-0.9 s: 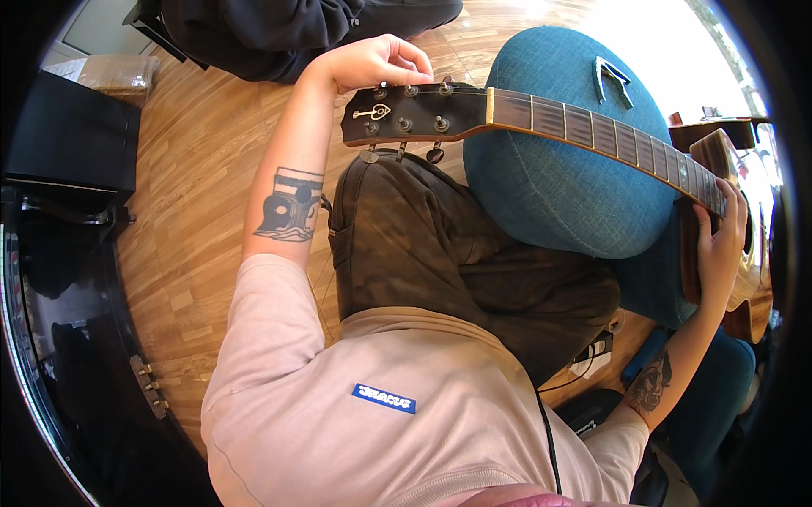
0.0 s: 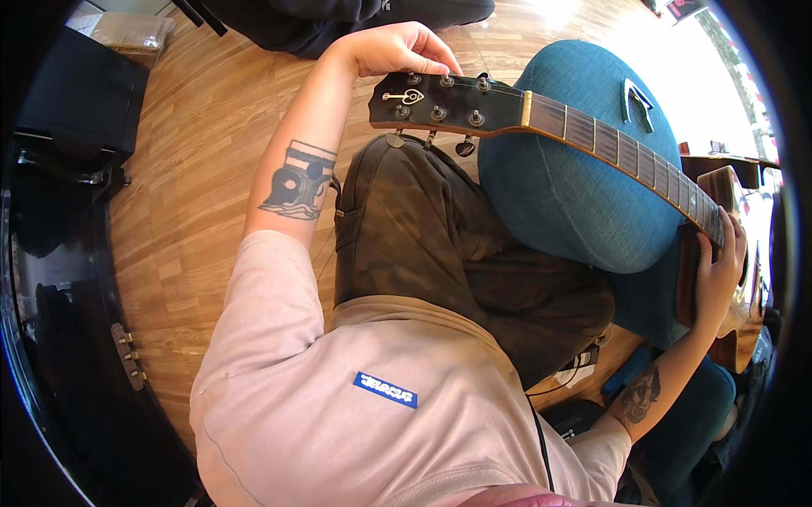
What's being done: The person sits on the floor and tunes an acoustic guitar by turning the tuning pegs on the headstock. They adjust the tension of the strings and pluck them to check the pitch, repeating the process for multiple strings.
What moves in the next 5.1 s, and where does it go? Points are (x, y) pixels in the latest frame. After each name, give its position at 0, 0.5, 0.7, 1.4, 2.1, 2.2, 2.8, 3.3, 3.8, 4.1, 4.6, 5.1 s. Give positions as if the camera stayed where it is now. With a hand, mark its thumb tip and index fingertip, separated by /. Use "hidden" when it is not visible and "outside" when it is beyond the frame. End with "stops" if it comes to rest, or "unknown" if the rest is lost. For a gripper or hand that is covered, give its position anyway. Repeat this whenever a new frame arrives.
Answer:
wooden acoustic guitar: (662, 179) (678, 194) (687, 199) (679, 192) (665, 176) (667, 178) (702, 215) (690, 202) (694, 201) (684, 195) (693, 205) (691, 206)
left hand: (447, 77)/(457, 80) (447, 69)/(448, 75) (431, 74)/(438, 76) (446, 63)/(461, 66) (462, 66)/(470, 70) (459, 73)/(474, 72) (456, 74)/(456, 73) (458, 59)/(447, 69) (461, 78)/(470, 83) (451, 92)/(456, 91) (450, 92)/(462, 90) (456, 87)/(460, 90)
right hand: (713, 232)/(725, 207) (707, 241)/(723, 214) (694, 234)/(716, 213) (715, 242)/(728, 220) (716, 235)/(726, 213) (716, 235)/(727, 213) (705, 244)/(723, 222) (689, 227)/(712, 204) (558, 131)/(549, 100) (557, 136)/(548, 112) stops

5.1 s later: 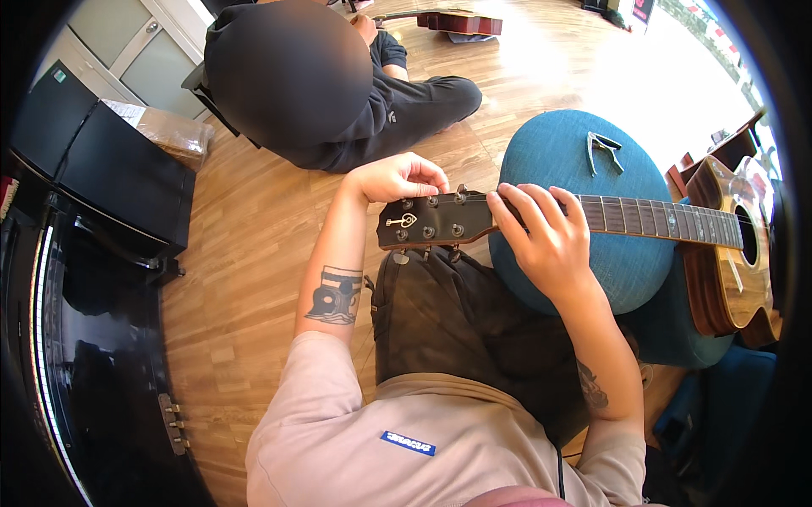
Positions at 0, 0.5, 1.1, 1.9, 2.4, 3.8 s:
left hand: (438, 195)/(443, 196) (445, 189)/(434, 197) (429, 189)/(437, 187) (426, 193)/(436, 189) (430, 186)/(431, 191) (420, 191)/(437, 189)

